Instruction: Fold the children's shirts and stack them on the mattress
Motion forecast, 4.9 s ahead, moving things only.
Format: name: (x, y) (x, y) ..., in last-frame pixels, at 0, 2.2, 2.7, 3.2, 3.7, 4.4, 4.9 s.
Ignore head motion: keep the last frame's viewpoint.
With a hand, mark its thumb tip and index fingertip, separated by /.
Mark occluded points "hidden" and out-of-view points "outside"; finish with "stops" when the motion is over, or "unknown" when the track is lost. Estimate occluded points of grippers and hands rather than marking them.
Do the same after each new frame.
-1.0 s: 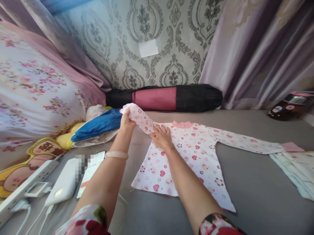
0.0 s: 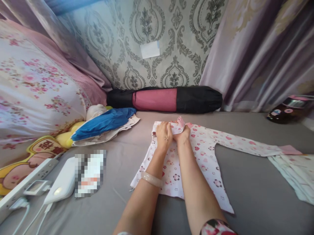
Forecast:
left hand: (169, 125)/(171, 123) (166, 134)/(168, 132) (165, 132)/(163, 128) (165, 133)/(162, 126) (165, 132)/(162, 127) (170, 129)/(163, 127) (171, 131)/(167, 128)
right hand: (185, 123)/(177, 118) (196, 128)/(196, 123) (171, 130)/(167, 125) (165, 130)/(161, 127) (173, 136)/(175, 129) (194, 143)/(198, 134) (206, 140)/(201, 135)

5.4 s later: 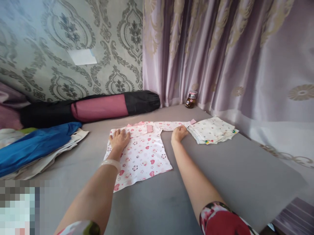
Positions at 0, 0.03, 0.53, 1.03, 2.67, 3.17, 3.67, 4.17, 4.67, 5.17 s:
left hand: (128, 133)/(126, 131) (128, 133)/(126, 131) (128, 133)/(125, 131) (128, 133)/(126, 131) (120, 127)/(120, 126) (121, 131)/(118, 128) (117, 132)/(119, 132) (118, 133)/(121, 131) (119, 132)/(122, 131) (131, 133)/(130, 129)
right hand: (181, 128)/(182, 125) (182, 128)/(183, 125) (182, 124)/(186, 122) (174, 117)/(179, 109) (126, 141)/(122, 142) (128, 138)/(122, 137) (134, 133)/(138, 126) (143, 129)/(147, 123) (149, 127)/(155, 122) (144, 128)/(146, 123)

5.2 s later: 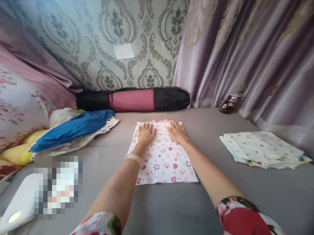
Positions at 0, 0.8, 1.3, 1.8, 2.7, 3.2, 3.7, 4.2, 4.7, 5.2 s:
left hand: (155, 129)/(155, 126) (156, 130)/(154, 125) (149, 128)/(149, 123) (146, 128)/(145, 123) (153, 128)/(150, 124) (152, 127)/(147, 124) (152, 127)/(146, 123) (152, 147)/(150, 138) (153, 152)/(151, 142) (163, 169)/(160, 154)
right hand: (169, 128)/(171, 122) (163, 128)/(163, 123) (157, 126)/(157, 121) (149, 127)/(151, 122) (161, 127)/(162, 122) (170, 126)/(174, 121) (171, 127)/(174, 123) (168, 146)/(168, 138) (167, 152)/(166, 142) unknown

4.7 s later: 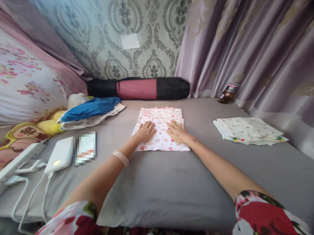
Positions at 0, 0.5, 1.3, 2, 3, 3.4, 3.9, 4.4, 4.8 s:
white and pink patterned children's shirt: (161, 129) (159, 129) (160, 129) (160, 129) (160, 130) (162, 138) (161, 129) (161, 124) (161, 123)
left hand: (155, 130)/(154, 124) (163, 142)/(161, 132) (145, 147)/(147, 137) (134, 148)/(140, 147) (128, 145)/(137, 140) (127, 156)/(135, 152) (137, 127)/(137, 128) (140, 116)/(140, 118) (140, 116)/(140, 117)

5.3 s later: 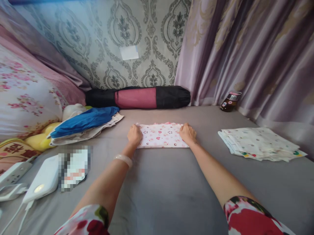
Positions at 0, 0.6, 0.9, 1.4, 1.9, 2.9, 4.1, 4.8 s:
left hand: (138, 127)/(137, 128) (152, 131)/(150, 128) (156, 134)/(156, 129) (155, 133)/(151, 128) (151, 131)/(143, 128) (151, 132)/(147, 128) (155, 134)/(152, 129) (159, 136)/(159, 130)
right hand: (183, 127)/(185, 127) (167, 129)/(166, 126) (159, 134)/(157, 128) (161, 132)/(162, 126) (172, 131)/(174, 125) (170, 131)/(172, 126) (165, 133)/(167, 127) (161, 136)/(159, 130)

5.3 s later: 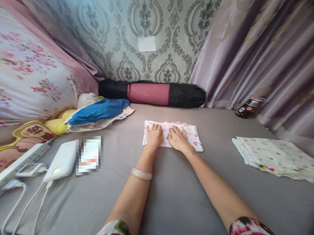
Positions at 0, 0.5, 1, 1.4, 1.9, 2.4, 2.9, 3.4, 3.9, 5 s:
left hand: (161, 131)/(162, 128) (146, 128)/(145, 128) (143, 129)/(144, 125) (140, 127)/(141, 124) (137, 127)/(139, 124) (137, 126)/(139, 123) (140, 126)/(141, 123) (155, 129)/(158, 126) (158, 130)/(159, 127) (164, 132)/(162, 128)

